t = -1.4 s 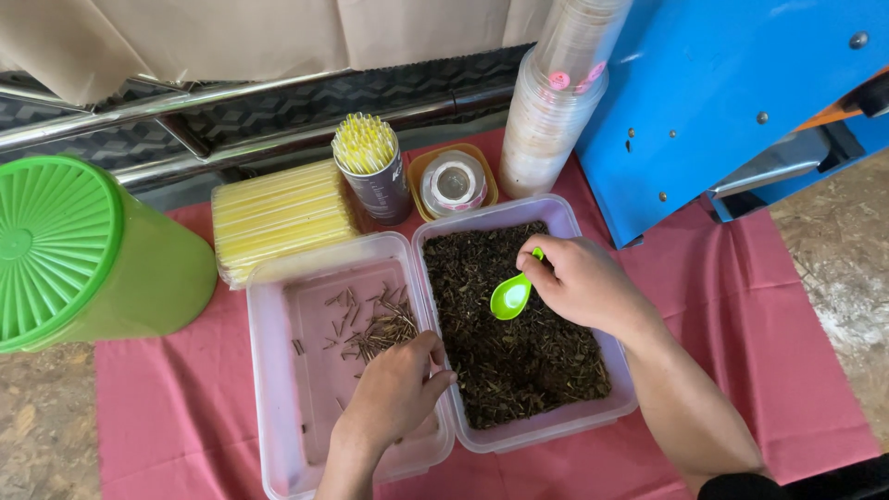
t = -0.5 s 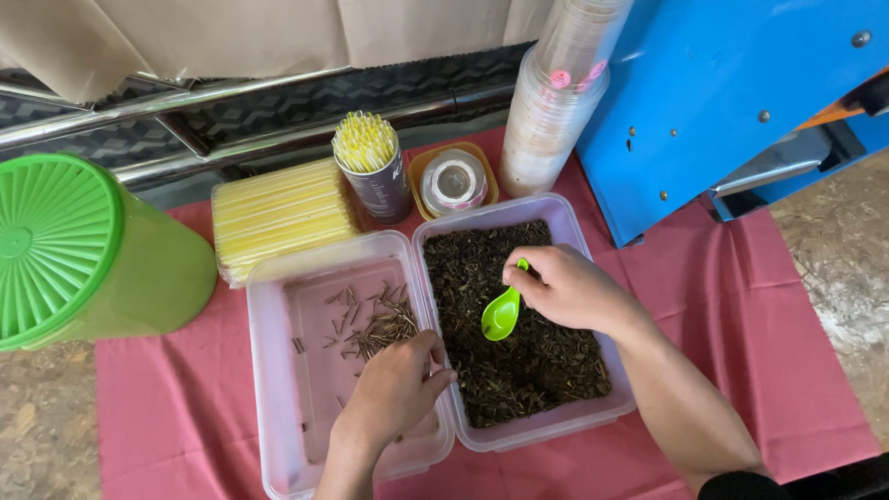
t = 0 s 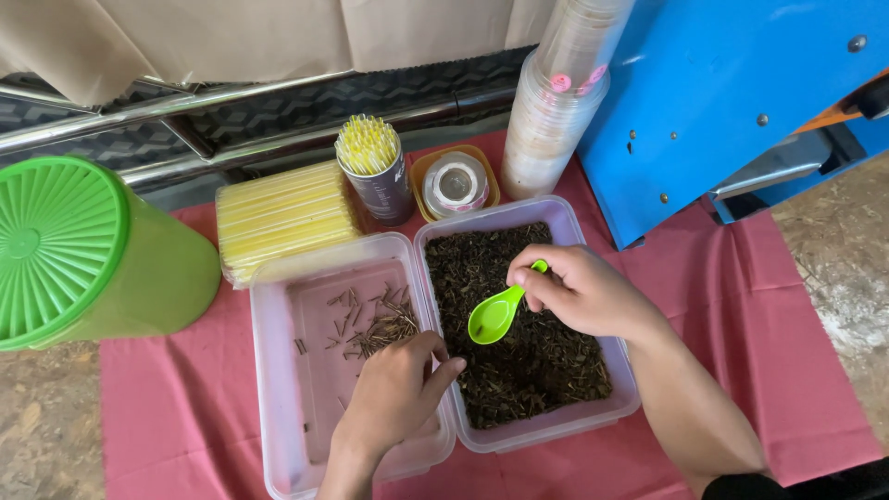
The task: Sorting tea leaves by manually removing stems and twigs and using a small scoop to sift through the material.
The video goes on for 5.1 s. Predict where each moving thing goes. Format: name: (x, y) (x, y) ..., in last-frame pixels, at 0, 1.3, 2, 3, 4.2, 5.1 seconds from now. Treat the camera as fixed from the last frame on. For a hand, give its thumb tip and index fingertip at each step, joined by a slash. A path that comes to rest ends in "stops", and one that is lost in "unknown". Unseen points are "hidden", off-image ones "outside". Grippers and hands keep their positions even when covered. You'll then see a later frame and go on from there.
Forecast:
small green plastic scoop: (499, 311) (533, 259) (536, 268) (503, 274) (521, 252) (514, 258)
left hand: (461, 363)/(440, 369) (461, 348)/(458, 359) stops
right hand: (515, 275)/(507, 285) (556, 248)/(542, 242) (553, 245)/(549, 250) (516, 277)/(504, 274) (545, 255)/(528, 240) (534, 247)/(519, 244)

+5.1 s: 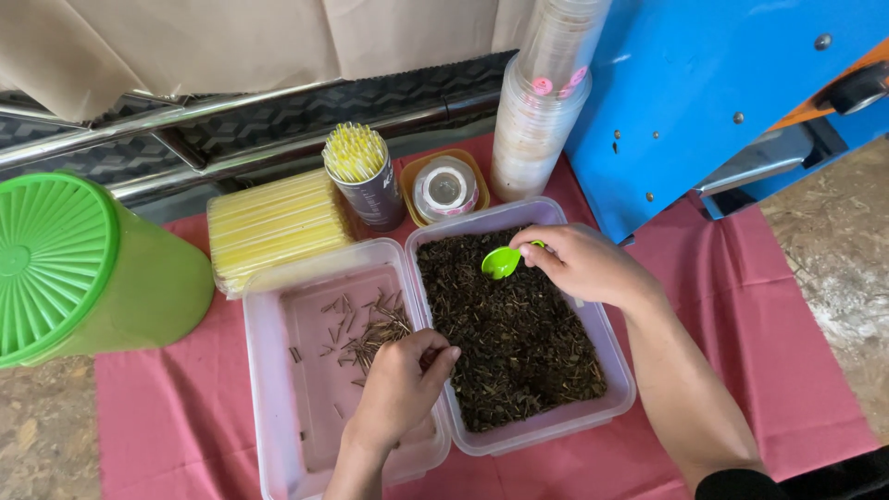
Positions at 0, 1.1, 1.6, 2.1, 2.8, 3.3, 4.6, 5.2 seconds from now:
small green plastic scoop: (504, 260) (511, 289) (515, 272) (501, 296) (501, 302) (499, 302) stops
left hand: (455, 352)/(447, 365) (451, 347)/(449, 361) (453, 347)/(448, 361) (455, 350)/(447, 366) (456, 350)/(450, 363) (455, 351)/(449, 366) (377, 335)/(391, 311) (346, 340)/(336, 339)
right hand: (524, 248)/(509, 246) (524, 256)/(519, 266) (527, 265)/(523, 267) (513, 280)/(510, 282) (511, 271)/(501, 277) (512, 259)/(507, 276) (518, 250)/(508, 268) (516, 252)/(507, 271)

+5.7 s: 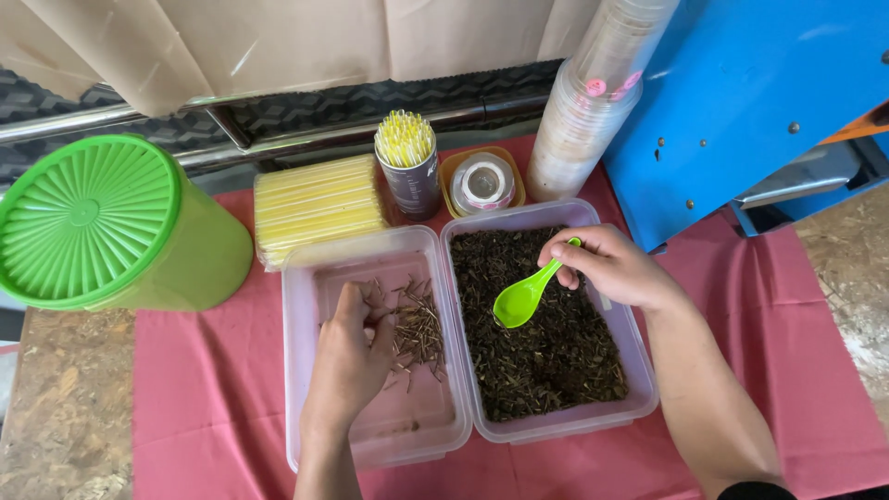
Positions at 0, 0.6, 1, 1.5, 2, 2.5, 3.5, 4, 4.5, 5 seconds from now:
small green plastic scoop: (524, 297) (521, 298) (519, 305) (518, 313) (516, 315) (536, 284) (524, 284) (531, 274) (528, 267) (552, 243)
left hand: (384, 322)/(375, 315) (377, 328)/(375, 326) (453, 330)/(460, 307) (484, 343)/(496, 322) (490, 347)/(496, 341) (485, 333)/(479, 332) (462, 332)/(464, 329) (386, 330)/(387, 326) (376, 326)/(383, 329) (453, 354)/(433, 368)
right hand: (551, 249)/(540, 267) (549, 250)/(538, 267) (544, 258)/(534, 274) (537, 266)/(526, 284) (536, 269)/(526, 288) (556, 254)/(548, 266) (555, 267)/(542, 266) (577, 257)/(559, 255) (575, 259)/(555, 252) (574, 239)/(566, 231)

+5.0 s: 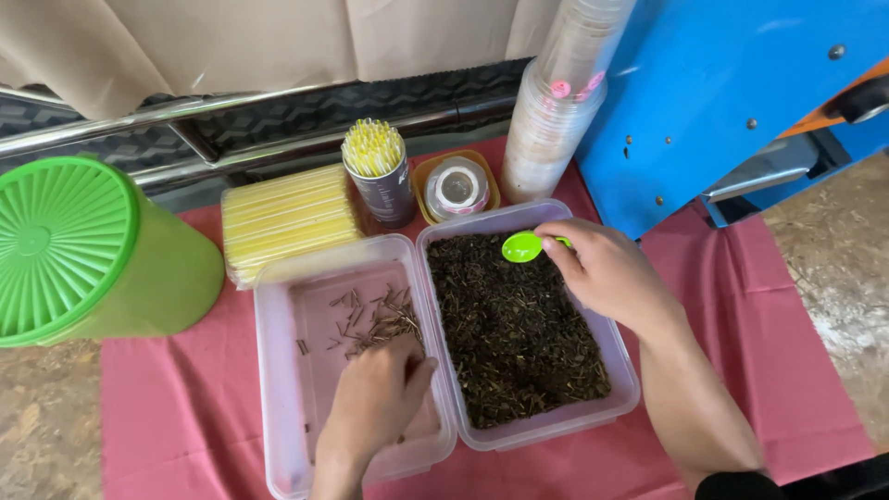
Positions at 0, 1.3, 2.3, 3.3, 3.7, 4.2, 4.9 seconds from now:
small green plastic scoop: (525, 246) (521, 253) (514, 278) (499, 253) (486, 270) (486, 276) (490, 301)
left hand: (433, 363)/(414, 379) (467, 360)/(448, 373) (467, 360)/(448, 374) (469, 358)/(450, 370) (468, 358)/(448, 373) (468, 357)/(448, 373) (467, 357)/(454, 351)
right hand: (546, 241)/(538, 233) (536, 250)/(527, 247) (524, 256)/(522, 260) (520, 246)/(510, 240) (505, 262)/(493, 256) (504, 265)/(492, 259) (514, 265)/(503, 277)

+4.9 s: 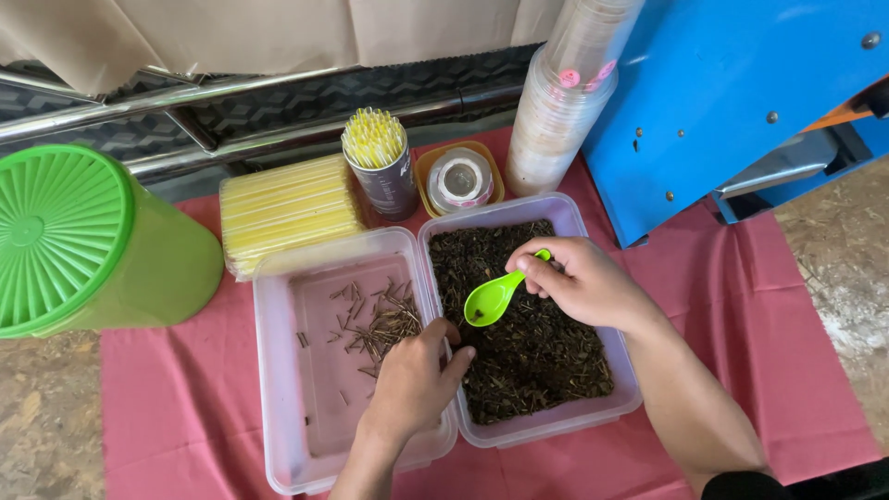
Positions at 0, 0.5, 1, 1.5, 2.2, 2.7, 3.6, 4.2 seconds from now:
small green plastic scoop: (495, 297) (483, 318) (487, 312) (537, 267) (521, 259) (513, 261) (506, 269) (518, 265)
left hand: (469, 353)/(456, 346) (469, 340)/(449, 361) (465, 344)/(461, 352) (473, 353)/(471, 360) (455, 348)/(459, 357) (405, 351)/(408, 362) (408, 339)/(418, 345) (368, 336)/(372, 349)
right hand: (519, 261)/(508, 273) (503, 290)/(490, 296) (509, 286)/(495, 290) (555, 260)/(546, 255) (545, 246)/(538, 242) (538, 252)/(524, 244) (531, 257)/(520, 251) (536, 247)/(532, 247)

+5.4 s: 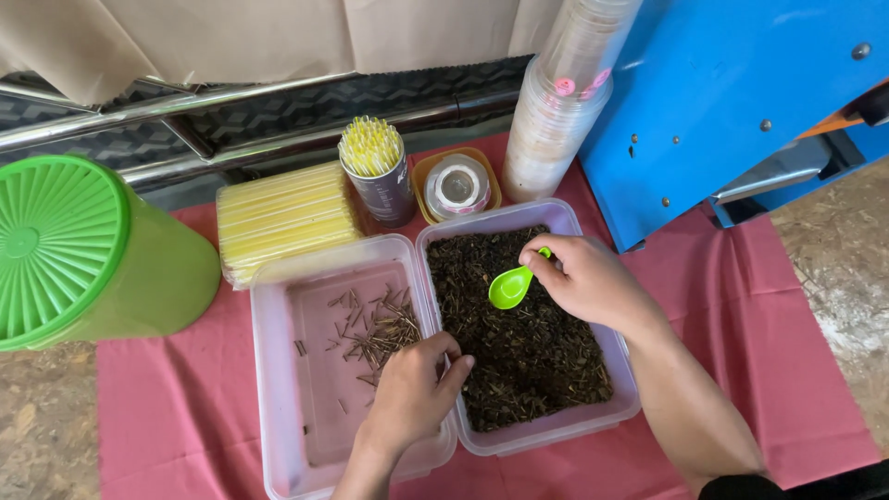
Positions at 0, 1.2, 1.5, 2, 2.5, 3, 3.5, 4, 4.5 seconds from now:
small green plastic scoop: (513, 285) (493, 315) (484, 326) (482, 324) (484, 322) (526, 278) (532, 298) (523, 305) (535, 266)
left hand: (468, 360)/(458, 370) (468, 347)/(460, 346) (465, 348)/(457, 355) (463, 345)/(458, 356) (462, 349)/(460, 354) (464, 358)/(470, 360) stops
right hand: (523, 256)/(521, 266) (518, 285)/(508, 291) (506, 298)/(495, 303) (507, 297)/(494, 300) (511, 296)/(497, 299) (550, 277)/(533, 264) (539, 269)/(534, 276) (525, 271)/(526, 282) (552, 249)/(546, 248)

